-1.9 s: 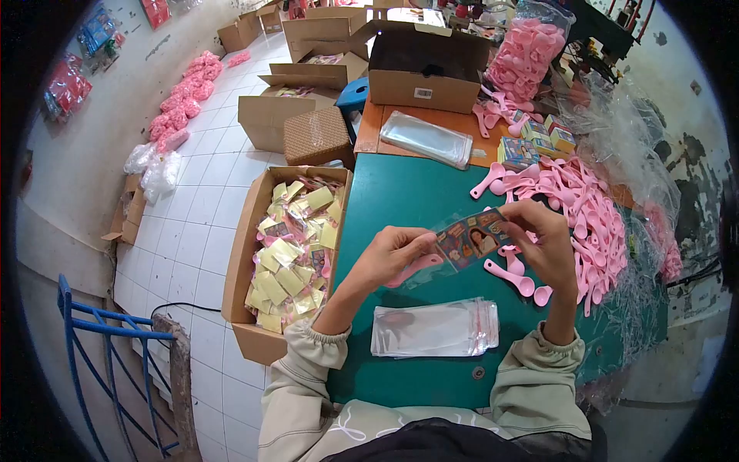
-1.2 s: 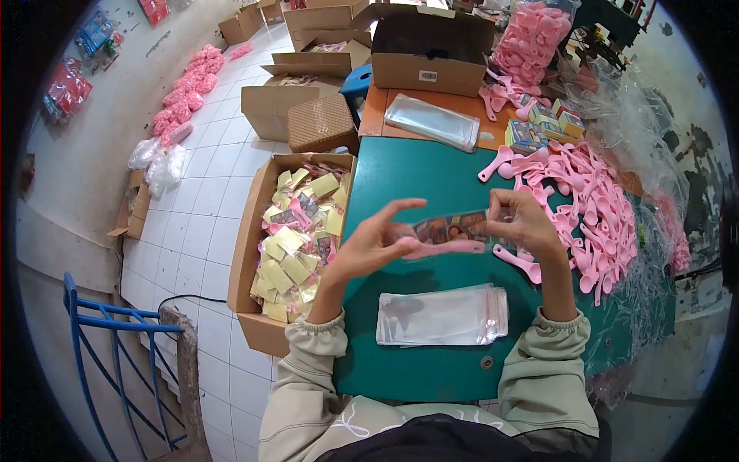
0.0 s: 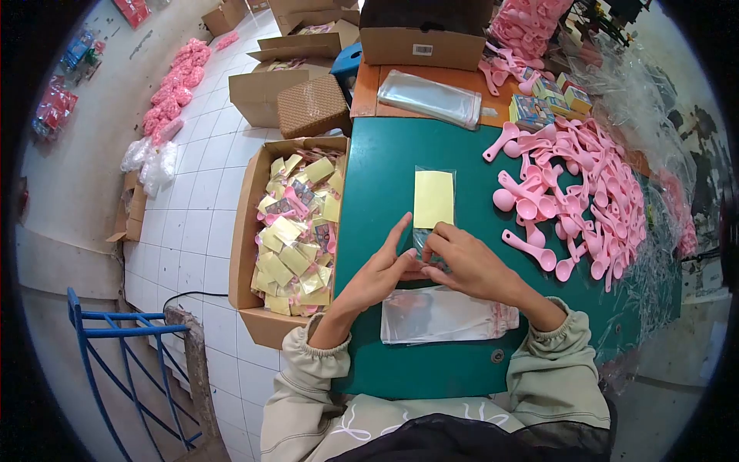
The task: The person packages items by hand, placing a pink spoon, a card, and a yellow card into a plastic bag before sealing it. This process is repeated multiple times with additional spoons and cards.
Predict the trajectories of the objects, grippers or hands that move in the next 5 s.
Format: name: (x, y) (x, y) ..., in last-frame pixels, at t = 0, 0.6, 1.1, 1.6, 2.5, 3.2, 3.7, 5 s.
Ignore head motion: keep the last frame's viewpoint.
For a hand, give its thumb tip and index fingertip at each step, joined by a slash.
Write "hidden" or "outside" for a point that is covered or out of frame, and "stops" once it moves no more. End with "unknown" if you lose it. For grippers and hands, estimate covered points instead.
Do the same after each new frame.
clear plastic bag: (434, 210) (432, 223) (436, 224) (434, 214) (399, 214) hidden hidden hidden
pink plastic spoon: hidden (444, 240) (450, 237) (454, 241) (417, 243) hidden hidden hidden
picture card with yellow back: (434, 199) (431, 205) (433, 205) (434, 208) (397, 207) hidden hidden hidden
clear plastic bag: hidden hidden hidden hidden (448, 309) (460, 310) (455, 298) (471, 254)
pink plastic spoon: hidden hidden hidden hidden hidden (536, 218) (502, 275) (474, 253)
left hand: (413, 251)/(409, 218) (422, 247)/(429, 224) (421, 250)/(435, 245) (428, 256)/(423, 250) (384, 248)/(380, 216) (457, 285)/(456, 267) (461, 276)/(457, 268) (459, 251)/(464, 241)
right hand: (429, 273)/(433, 258) (559, 244)/(563, 236) (458, 252)/(461, 231) (460, 240)/(462, 240) (498, 196)/(496, 180) (542, 189)/(542, 181) (534, 242)/(536, 235) (507, 226)/(512, 220)

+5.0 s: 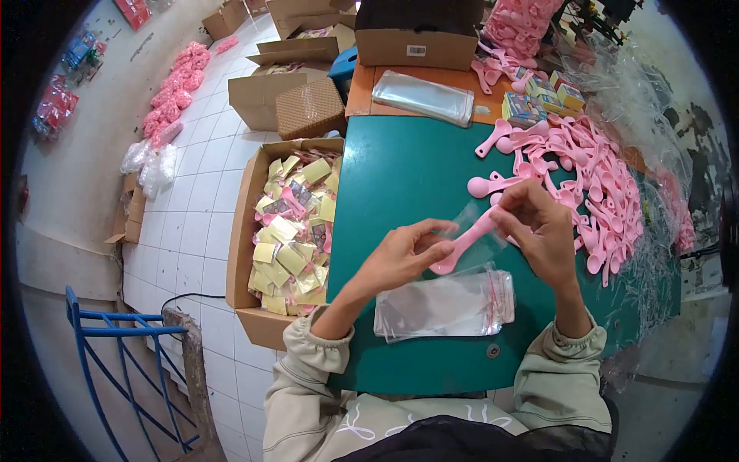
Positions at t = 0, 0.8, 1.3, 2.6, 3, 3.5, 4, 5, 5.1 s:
clear plastic bag: (462, 244) (462, 223) (435, 209) (441, 210) (437, 203) (432, 190) (434, 200) stops
pink plastic spoon: (464, 241) (455, 238) (419, 233) (432, 220) (431, 212) (425, 201) (425, 210) stops
picture card with yellow back: hidden hidden (501, 180) (443, 203) (436, 195) (428, 184) (430, 196) stops
left hand: (450, 241)/(455, 232) (452, 216)/(465, 224) (436, 184)/(452, 194) (398, 211)/(404, 192) (399, 206)/(404, 200) (392, 196)/(396, 194) (394, 204)/(398, 198) stops
right hand: (496, 213)/(502, 208) (542, 101)/(553, 102) (529, 175)/(524, 152) (476, 209)/(497, 212) (466, 197)/(479, 203) (497, 155)/(489, 175) (483, 193)/(476, 191) (475, 203)/(465, 193) (469, 206)/(463, 201)

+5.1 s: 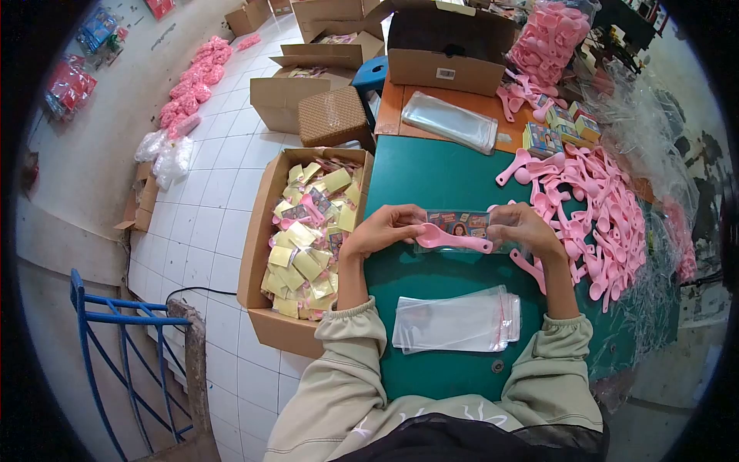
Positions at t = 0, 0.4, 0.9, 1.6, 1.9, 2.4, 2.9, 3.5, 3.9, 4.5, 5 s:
clear plastic bag: (456, 231) (457, 227) (444, 225) (441, 227) (440, 240) (445, 243) (444, 245) (438, 237) (439, 240) (441, 244) (441, 246)
pink plastic spoon: (451, 239) (456, 235) (462, 235) (460, 246) (459, 250) (457, 258) stops
picture card with yellow back: (457, 225) (455, 220) (440, 210) (439, 215) (439, 229) stops
left hand: (424, 230)/(428, 221) (425, 221)/(429, 208) (431, 267)/(426, 238) (418, 261)/(412, 234) (434, 264)/(423, 225) (438, 270)/(442, 243) (434, 269)/(439, 243) (430, 260)/(435, 240) (435, 271)/(437, 246) (440, 286)/(440, 257) (436, 288)/(442, 261)
right hand: (489, 235)/(484, 230) (482, 227)/(488, 227) (463, 277)/(460, 259) (452, 283)/(453, 274) (449, 302)/(451, 293) (519, 284)/(516, 275) (492, 286)/(489, 279) (465, 294)/(462, 263) (468, 285)/(460, 270) (465, 289)/(463, 276) (460, 289)/(464, 277)

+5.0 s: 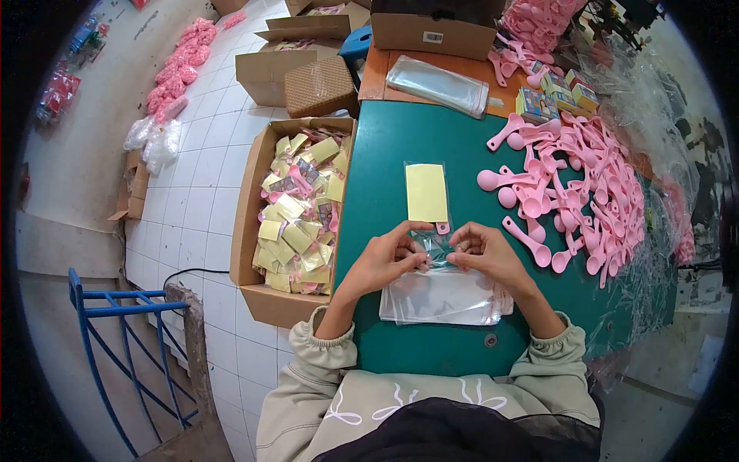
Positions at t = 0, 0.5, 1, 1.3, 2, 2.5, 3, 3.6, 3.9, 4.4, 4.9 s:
clear plastic bag: (428, 213) (427, 211) (428, 213) (427, 211) (421, 205) (418, 194) stops
pink plastic spoon: (442, 226) (443, 227) (444, 228) (441, 228) (433, 224) (430, 210) (436, 198) stops
picture card with yellow back: (426, 193) (425, 194) (427, 194) (425, 194) (422, 189) (417, 175) (420, 165) (419, 168) (420, 170) (414, 171) (413, 171)
left hand: (424, 257)/(429, 229) (424, 252)/(425, 245) (431, 255)/(430, 241) (430, 258)/(431, 238) (412, 252)/(410, 228) (407, 239)/(418, 233) (420, 229)/(429, 220) (420, 228)/(430, 222) (422, 230)/(432, 224) (424, 230)/(433, 224) (413, 236)/(436, 217)
right hand: (449, 258)/(453, 246) (443, 261)/(454, 244) (434, 267)/(454, 239) (435, 269)/(449, 237) (453, 248)/(450, 232) (453, 246)/(452, 235) (447, 240)/(450, 230) (450, 241)/(453, 235) (452, 243)/(454, 238) (464, 270)/(467, 263) (501, 269)/(505, 257)

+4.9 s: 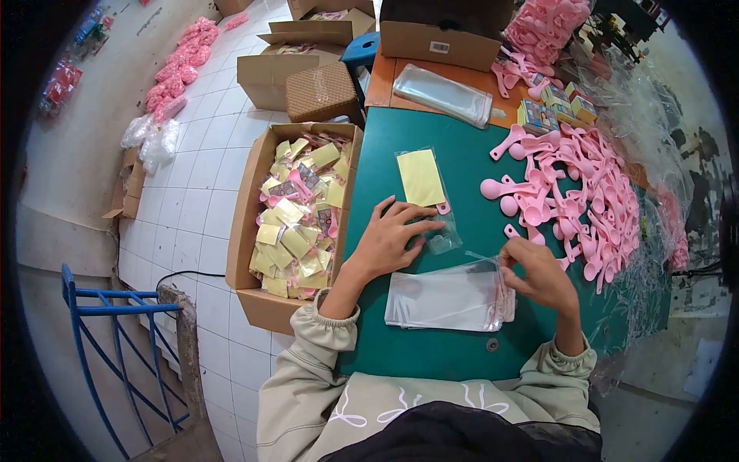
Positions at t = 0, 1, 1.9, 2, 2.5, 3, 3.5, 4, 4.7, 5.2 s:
clear plastic bag: (425, 196) (423, 195) (422, 188) (422, 187) (424, 186) (439, 192) (421, 198) (415, 194) (411, 193) (283, 191)
pink plastic spoon: (443, 207) (448, 205) hidden hidden hidden (459, 195) (443, 221) (437, 218) (433, 219) hidden
picture card with yellow back: (420, 178) (415, 183) (413, 175) (414, 175) (414, 173) (423, 181) (420, 192) (414, 189) (409, 188) (282, 186)
left hand: (419, 242)/(442, 223) (444, 253)/(459, 230) (475, 230)/(468, 217) (476, 230)/(468, 217) (476, 224)/(471, 215) (460, 239)/(464, 227) (415, 237)/(414, 224) (410, 231)/(405, 227) (407, 227)/(403, 199) (278, 211)/(268, 191)
right hand: (505, 275)/(509, 263) (440, 309)/(445, 298) (450, 289)/(456, 281) (450, 288)/(456, 280) (556, 296)/(555, 282) (544, 208)/(537, 188) (449, 237)/(451, 227) (443, 210)/(441, 215) (437, 212)/(430, 194) (525, 194)/(516, 182)

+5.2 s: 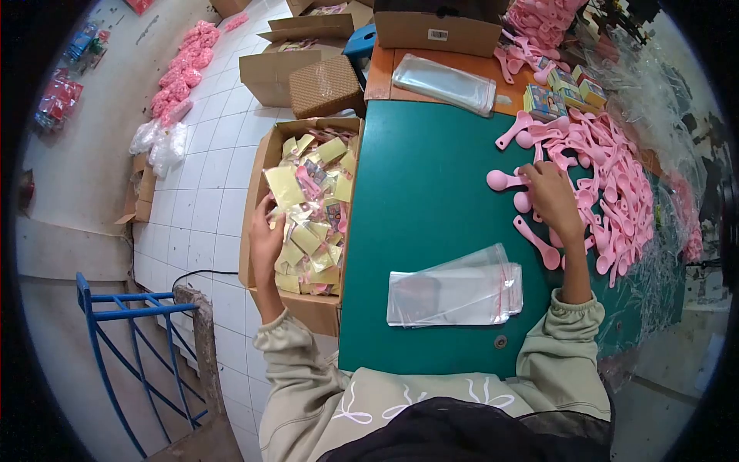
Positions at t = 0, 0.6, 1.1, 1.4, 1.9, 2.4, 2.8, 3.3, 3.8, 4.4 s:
clear plastic bag: (453, 289) (457, 285) (456, 224) (452, 234) (463, 229) (439, 216) (444, 207) (451, 205) (448, 210) (469, 236)
pink plastic spoon: (508, 180) (517, 223) (521, 200) (499, 195) (492, 203) (437, 233) (429, 232) (435, 230) (442, 228) (452, 249)
picture card with yellow back: hidden hidden hidden hidden hidden hidden hidden (552, 101) (499, 184) (481, 228)
left hand: (282, 211)/(271, 192) (479, 259)/(474, 248) (455, 218)/(458, 205) (460, 222)/(461, 208) (460, 220)/(463, 206) (434, 185)/(451, 193) (415, 188)/(433, 195) (427, 185)/(445, 190) (437, 184)/(454, 189) (466, 226)/(458, 188)
right hand: (533, 185)/(524, 172) (537, 203)/(538, 191) (540, 184)/(544, 169) (530, 177)/(543, 163) (514, 183)/(528, 171) (476, 223)/(471, 202) (560, 98)/(567, 101) (573, 101)/(582, 99) (537, 180)/(533, 162) (494, 234)/(500, 224)

